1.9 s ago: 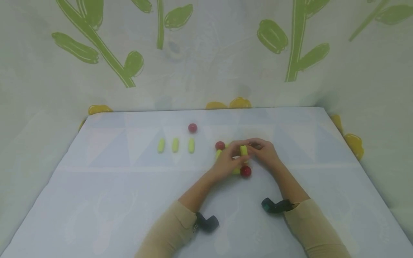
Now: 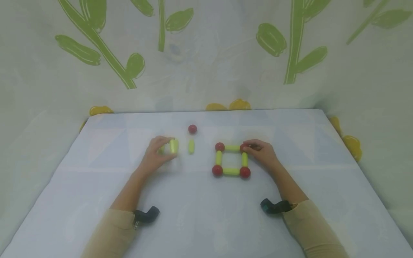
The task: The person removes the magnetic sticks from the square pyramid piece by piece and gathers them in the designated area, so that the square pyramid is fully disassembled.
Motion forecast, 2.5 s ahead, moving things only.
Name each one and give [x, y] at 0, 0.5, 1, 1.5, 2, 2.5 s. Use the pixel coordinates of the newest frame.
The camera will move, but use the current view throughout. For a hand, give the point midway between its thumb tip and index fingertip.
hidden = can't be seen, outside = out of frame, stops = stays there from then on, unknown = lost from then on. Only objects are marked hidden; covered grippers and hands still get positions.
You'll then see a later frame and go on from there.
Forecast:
yellow-green magnetic stick: [173, 146] [151, 148] [147, 148] stops
left hand: [173, 147] [152, 148] [147, 147] [146, 145] [145, 145] [148, 147]

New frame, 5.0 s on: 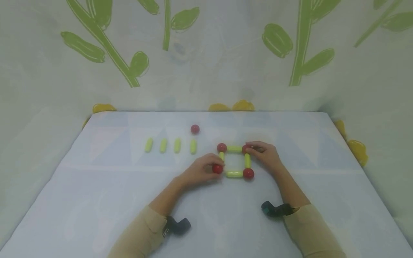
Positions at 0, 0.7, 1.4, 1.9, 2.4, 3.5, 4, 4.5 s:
red magnetic ball: [217, 168] [206, 152] [183, 127] [180, 129] stops
left hand: [221, 172] [209, 153] [183, 124] [180, 126] [177, 120] [223, 156] [225, 162] [224, 165]

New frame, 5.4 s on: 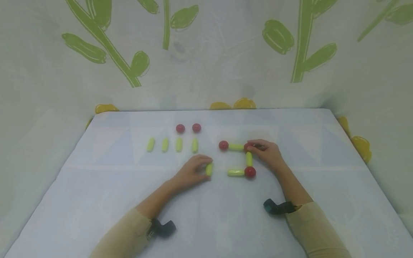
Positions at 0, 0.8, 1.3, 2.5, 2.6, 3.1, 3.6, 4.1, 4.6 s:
yellow-green magnetic stick: [209, 170] [195, 169] stops
yellow-green magnetic stick: [236, 173] [236, 173] [236, 173] [236, 175] [236, 176] [233, 184] [219, 175] [187, 166] [175, 168]
left hand: [210, 170] [197, 170] [205, 169] [241, 178] [241, 178] [237, 186] [221, 177] [189, 167] [177, 169]

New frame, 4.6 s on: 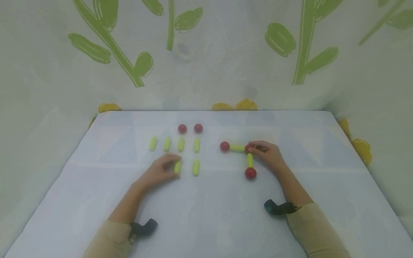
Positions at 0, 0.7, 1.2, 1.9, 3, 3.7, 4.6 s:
red magnetic ball: [225, 147] [225, 147] [225, 147] [223, 149] [224, 149] [224, 148] [210, 138]
left hand: [179, 168] [188, 163] [226, 155] [227, 146] [223, 145] [228, 146] [212, 136]

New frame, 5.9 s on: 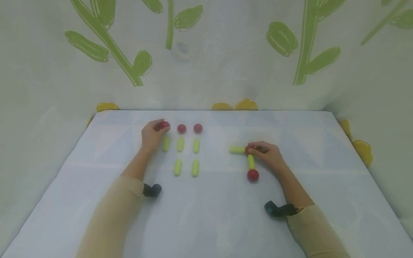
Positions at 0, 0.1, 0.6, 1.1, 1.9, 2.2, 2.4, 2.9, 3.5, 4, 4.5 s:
red magnetic ball: [253, 175] [253, 175] [253, 175] [253, 175] [253, 175] [253, 175] [253, 175] [253, 175] [255, 177] [253, 174] [243, 165]
left hand: [165, 123] [164, 123] [168, 126] [166, 124] [178, 125] [204, 135] [225, 144] [257, 172] [258, 179] [257, 176] [247, 165]

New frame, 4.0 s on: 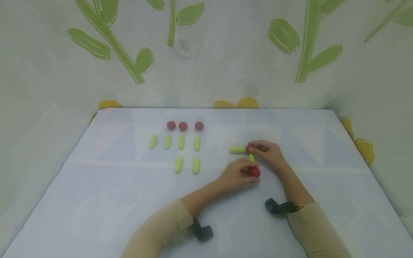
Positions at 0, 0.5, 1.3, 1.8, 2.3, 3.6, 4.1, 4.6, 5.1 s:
red magnetic ball: [254, 172] [244, 163] [218, 152] [197, 145] [183, 142] [156, 124] stops
left hand: [258, 173] [248, 162] [221, 152] [200, 142] [185, 139] [155, 120] [156, 122] [156, 121] [151, 119]

